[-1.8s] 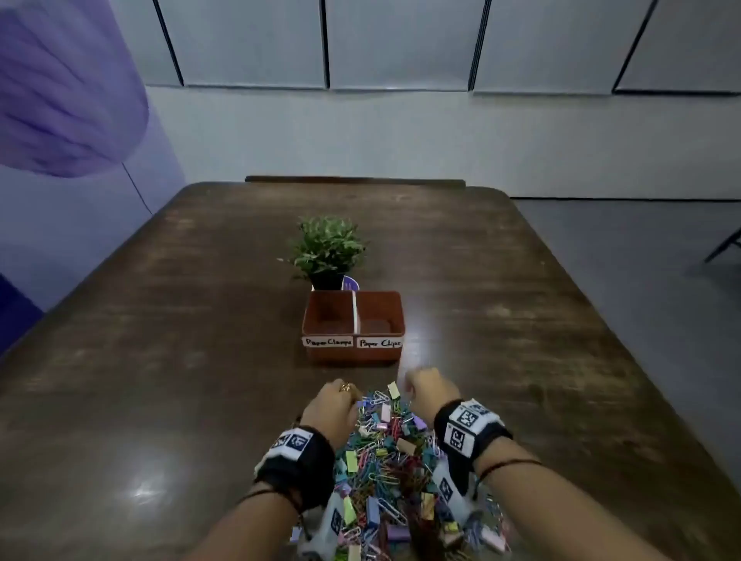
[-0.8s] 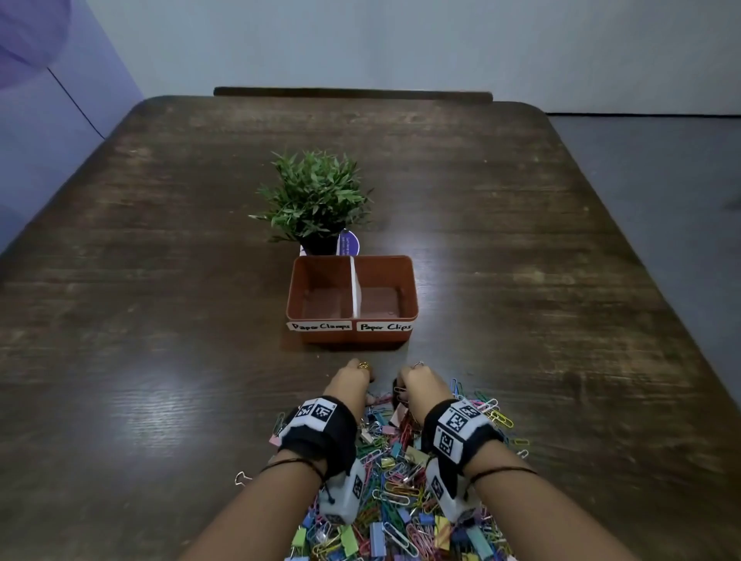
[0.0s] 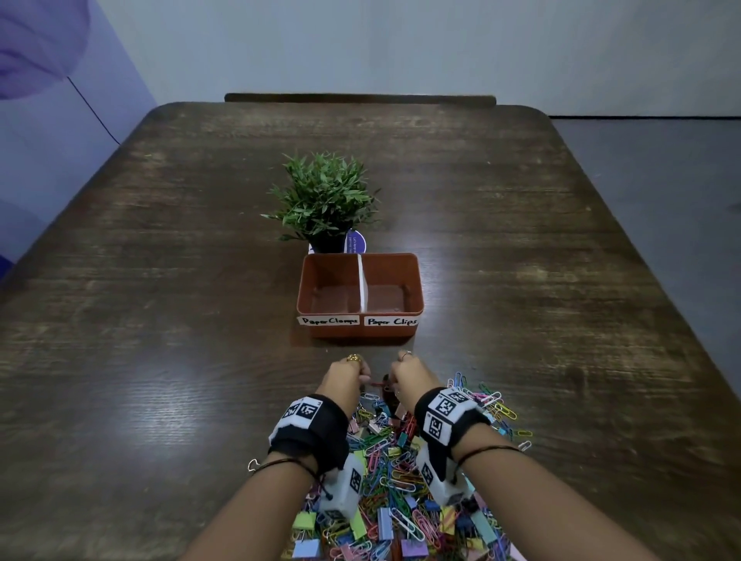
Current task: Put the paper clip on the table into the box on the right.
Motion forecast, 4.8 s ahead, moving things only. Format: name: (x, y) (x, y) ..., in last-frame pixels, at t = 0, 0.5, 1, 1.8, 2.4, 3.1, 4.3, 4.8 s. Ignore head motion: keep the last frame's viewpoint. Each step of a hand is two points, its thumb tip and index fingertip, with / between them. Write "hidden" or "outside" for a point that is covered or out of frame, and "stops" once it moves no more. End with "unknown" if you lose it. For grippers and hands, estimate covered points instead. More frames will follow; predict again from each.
left hand: (358, 377)/(368, 382) (384, 284)/(385, 283) (346, 322)/(351, 299) (331, 393)/(358, 375) (351, 422)/(349, 398) (333, 404)/(332, 400) (384, 289)/(385, 272) (409, 391)/(415, 374)
right hand: (398, 379)/(394, 374) (406, 384)/(405, 377) (415, 319)/(407, 314) (386, 395)/(375, 379) (385, 408)/(382, 402) (375, 399)/(369, 385) (412, 277)/(412, 271) (468, 379)/(458, 370)

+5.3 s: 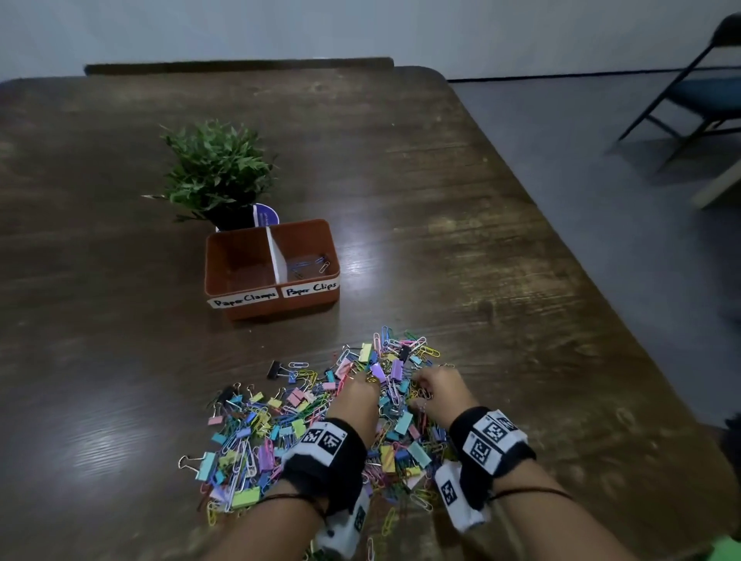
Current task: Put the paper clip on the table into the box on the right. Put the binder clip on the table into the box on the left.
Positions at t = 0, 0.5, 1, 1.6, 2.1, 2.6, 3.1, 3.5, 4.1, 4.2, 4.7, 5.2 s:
yellow paper clip: hidden hidden hidden (317, 239) (297, 256) (277, 274) stops
left hand: (367, 405)/(376, 391) (373, 404)/(370, 392) (355, 382)/(352, 376) (305, 247)/(311, 243) (300, 281)/(306, 255) (236, 392)/(228, 377) (239, 425)/(251, 417) (271, 420)/(254, 405) (265, 430)/(259, 428) (255, 426)/(256, 429) (283, 422)/(269, 421) (297, 392)/(308, 384)
right hand: (409, 399)/(411, 377) (424, 392)/(412, 382) (428, 385)/(417, 375) (421, 377)/(409, 376) (386, 313)/(381, 305) (299, 273)/(299, 262) (280, 412)/(267, 412) (296, 404)/(282, 403) (298, 420)/(296, 411) (306, 416)/(297, 410) (314, 407)/(310, 405) (339, 377)/(331, 368)

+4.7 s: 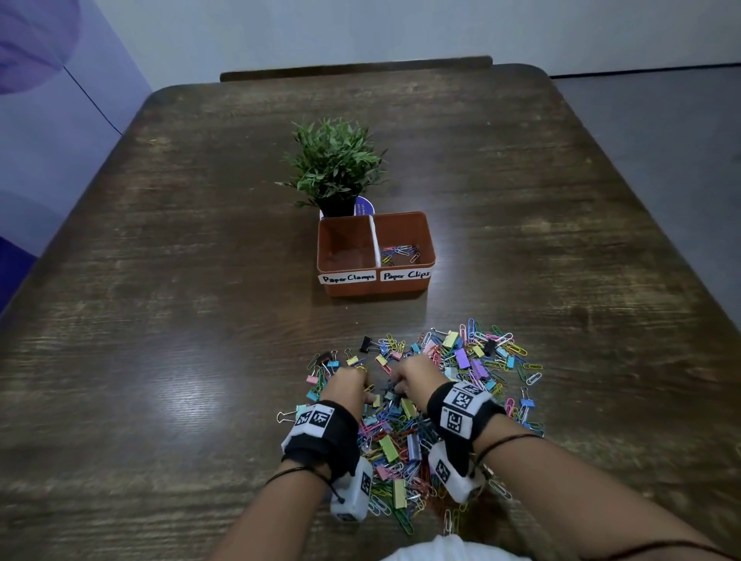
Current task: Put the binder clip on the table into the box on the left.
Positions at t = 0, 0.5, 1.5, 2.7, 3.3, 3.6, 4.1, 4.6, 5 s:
yellow paper clip: hidden hidden hidden hidden hidden hidden hidden (421, 321) (435, 263)
left hand: (373, 391)/(360, 388) (387, 367)/(396, 362) (367, 367)/(367, 357) (419, 259)/(423, 247) (386, 350)/(396, 339) (385, 350)/(385, 342) (390, 359)/(386, 360) (399, 260)/(396, 256) (398, 250)/(405, 246)
right hand: (401, 383)/(396, 380) (427, 358)/(419, 350) (406, 251)/(406, 238) (453, 322)/(448, 305) (421, 343)/(407, 335) (409, 343)/(395, 334) (421, 353)/(416, 355) (425, 326)/(425, 322) (440, 273)/(440, 267)

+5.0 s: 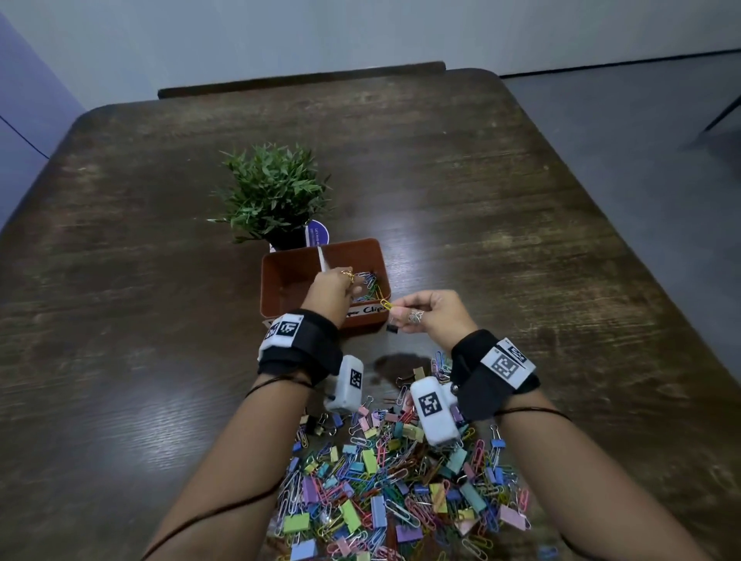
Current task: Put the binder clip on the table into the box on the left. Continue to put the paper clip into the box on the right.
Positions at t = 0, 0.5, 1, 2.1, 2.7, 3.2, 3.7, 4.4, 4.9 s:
yellow paper clip: (386, 304) (351, 304) hidden hidden hidden hidden hidden hidden hidden
small black binder clip: (393, 329) (359, 341) (326, 353) stops
left hand: (348, 286)/(356, 280) (350, 359)/(354, 351) (269, 425)/(272, 397) (278, 434)/(271, 439) (269, 408)/(272, 414) (271, 411)/(274, 415) (323, 286)/(325, 287) (271, 378)/(287, 372) (303, 454)/(280, 427)
right hand: (392, 314)/(392, 308) (360, 311)/(359, 309) (352, 315)/(344, 302) (298, 435)/(302, 421) (324, 435)/(319, 434) (306, 432)/(310, 419) (339, 425)/(332, 424) (365, 279)/(361, 276) (317, 405)/(309, 400)

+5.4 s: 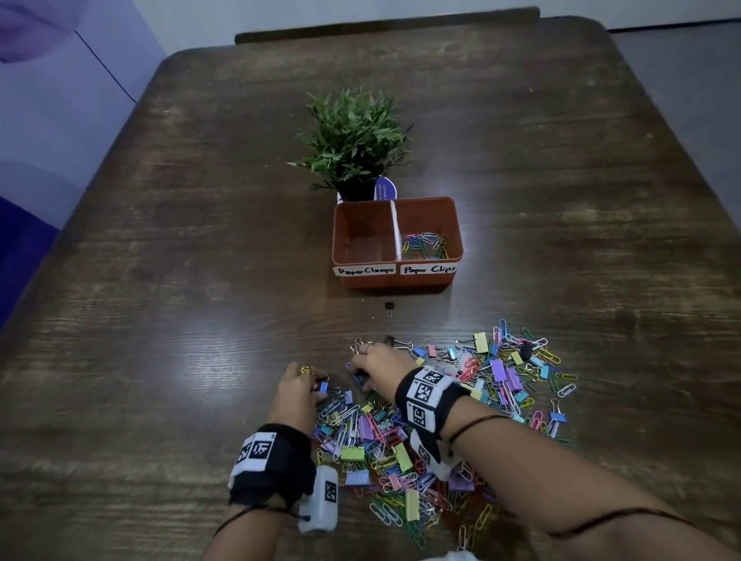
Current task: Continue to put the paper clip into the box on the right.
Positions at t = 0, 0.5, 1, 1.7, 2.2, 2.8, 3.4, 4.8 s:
small yellow binder clip: hidden hidden hidden (415, 379) (456, 290) hidden hidden hidden
left hand: (316, 393)/(322, 385) (335, 408)/(328, 394) (332, 405)/(337, 403) (351, 355)/(358, 356) (431, 236)/(426, 235) (401, 286)/(409, 254) (361, 360)/(360, 359) (336, 405)/(348, 386)
right hand: (367, 383)/(350, 365) (384, 380)/(365, 377) (373, 399)/(370, 393) (404, 360)/(397, 358) (452, 270)/(450, 268) (445, 331)/(442, 328) (414, 272)/(413, 244) (394, 389)/(392, 392)

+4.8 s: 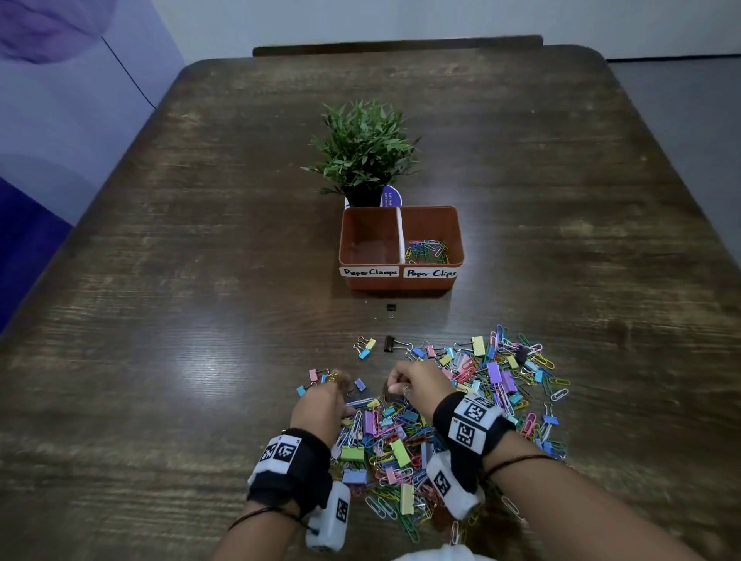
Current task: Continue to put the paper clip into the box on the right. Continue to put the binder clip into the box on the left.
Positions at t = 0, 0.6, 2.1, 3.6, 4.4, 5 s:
left hand: (336, 400)/(348, 383) (356, 383)/(358, 384) (433, 265)/(442, 233) (447, 393)/(449, 386) (409, 249)/(409, 243) (433, 279)/(440, 254)
right hand: (393, 386)/(391, 389) (375, 403)/(372, 377) (468, 275)/(465, 255) (524, 412)/(527, 410) (446, 261)/(440, 240) (482, 363)/(470, 353)

